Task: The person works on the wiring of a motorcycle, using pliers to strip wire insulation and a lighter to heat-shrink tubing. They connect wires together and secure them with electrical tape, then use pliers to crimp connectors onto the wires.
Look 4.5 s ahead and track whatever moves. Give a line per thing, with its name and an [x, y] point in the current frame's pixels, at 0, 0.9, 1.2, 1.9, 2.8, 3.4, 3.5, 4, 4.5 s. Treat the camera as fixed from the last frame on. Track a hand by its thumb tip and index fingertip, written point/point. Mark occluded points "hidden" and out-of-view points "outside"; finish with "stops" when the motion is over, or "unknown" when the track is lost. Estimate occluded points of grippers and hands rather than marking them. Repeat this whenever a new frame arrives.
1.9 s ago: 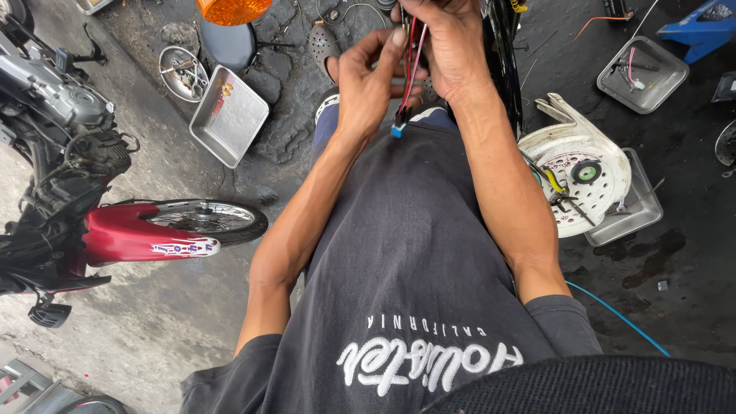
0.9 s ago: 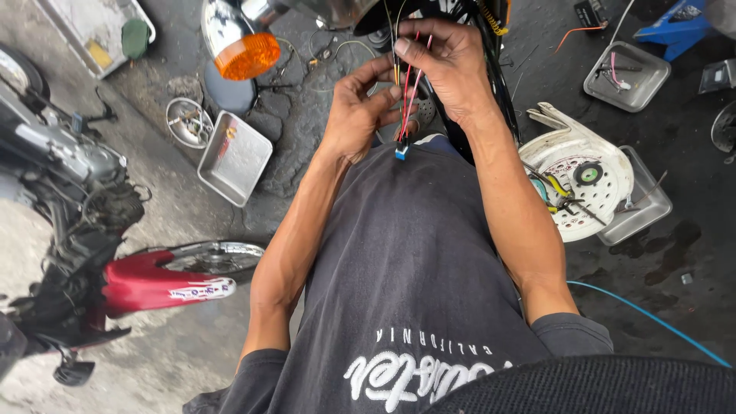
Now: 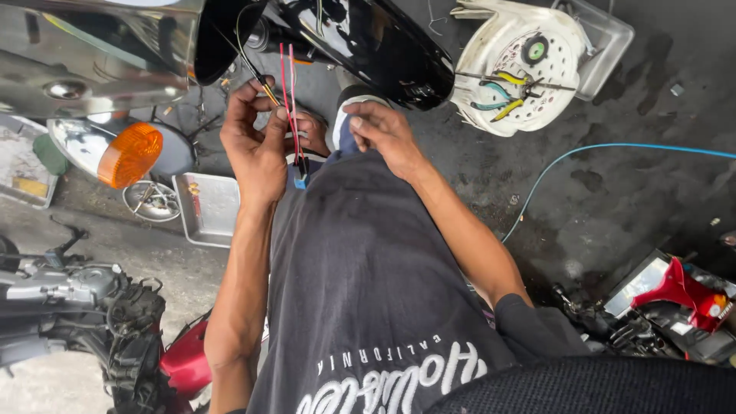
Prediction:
red and pink wire harness with blue connector: [293, 121] [269, 68] [292, 53] stops
yellow-handled pliers: [514, 94] [514, 94] [502, 131] hidden [444, 177] [433, 114] [439, 104] [375, 123] [385, 72]
thin green wire: [251, 54] [251, 54] [251, 54] [251, 54] [337, 216] [336, 183] [340, 177] [328, 93] [337, 90]
left hand: [286, 109]/[271, 83] [260, 99]/[248, 84] [254, 159]/[241, 153] [244, 110]/[242, 108] [351, 265]/[368, 250] [302, 270]/[299, 264] [301, 251]/[297, 247] [319, 102]/[315, 79] [338, 125]/[337, 109]
right hand: [354, 121]/[346, 111] [501, 96]/[500, 103] [475, 102]/[482, 102] [305, 117]/[305, 106] [429, 190]/[425, 166] [430, 70]/[416, 75] [431, 64]/[416, 67] [368, 140]/[365, 140] [369, 85]/[349, 70]

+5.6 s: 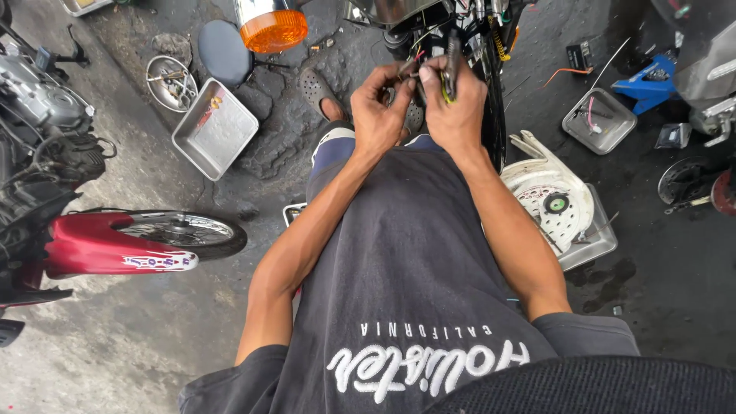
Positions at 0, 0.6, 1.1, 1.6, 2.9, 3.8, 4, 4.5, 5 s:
red and pink wire harness with blue connector: [412, 67] [403, 95] [406, 94] [413, 101] [408, 109] [410, 111] [411, 112] [411, 112] [442, 116]
yellow-handled pliers: [450, 76] [435, 118] [436, 119] [442, 136] [508, 164] [451, 146] [452, 147] [453, 150] [473, 174]
thin green wire: [408, 78] [401, 114] [403, 114] [407, 119] [424, 131] [430, 134] [432, 133] [432, 134] [447, 155]
left hand: [413, 83]/[413, 67] [412, 116]/[412, 114] [415, 117]/[415, 109] [430, 130]/[409, 131] [418, 138]/[428, 126] [423, 142]/[420, 134] [425, 143]/[421, 133] [427, 143]/[427, 134] [463, 167]/[443, 162]
right hand: [425, 67]/[429, 66] [426, 128]/[422, 120] [426, 131]/[417, 118] [431, 140]/[422, 128] [490, 170]/[491, 155] [440, 156]/[434, 150] [441, 156]/[433, 149] [442, 154]/[438, 149] [452, 178]/[439, 161]

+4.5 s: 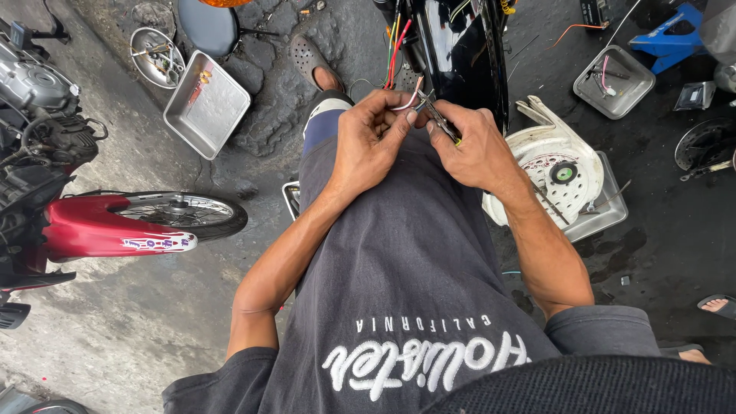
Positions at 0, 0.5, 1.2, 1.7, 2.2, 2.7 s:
red and pink wire harness with blue connector: [396, 78] [428, 81] [412, 77] [423, 70] [418, 75] [373, 68]
yellow-handled pliers: [440, 121] [462, 148] [575, 148] [532, 202] [565, 197] hidden
thin green wire: [419, 103] [433, 127] [413, 103] [419, 94] [423, 104] [427, 109]
left hand: [413, 114]/[413, 103] [452, 140]/[429, 135] [433, 117]/[418, 125] [423, 99]/[432, 100] [427, 109]/[438, 103] [386, 106]/[397, 99]
right hand: [431, 126]/[427, 121] [442, 152]/[426, 134] [560, 134]/[588, 137] [527, 193]/[568, 191] [477, 112]/[475, 101] [466, 60]/[463, 55]

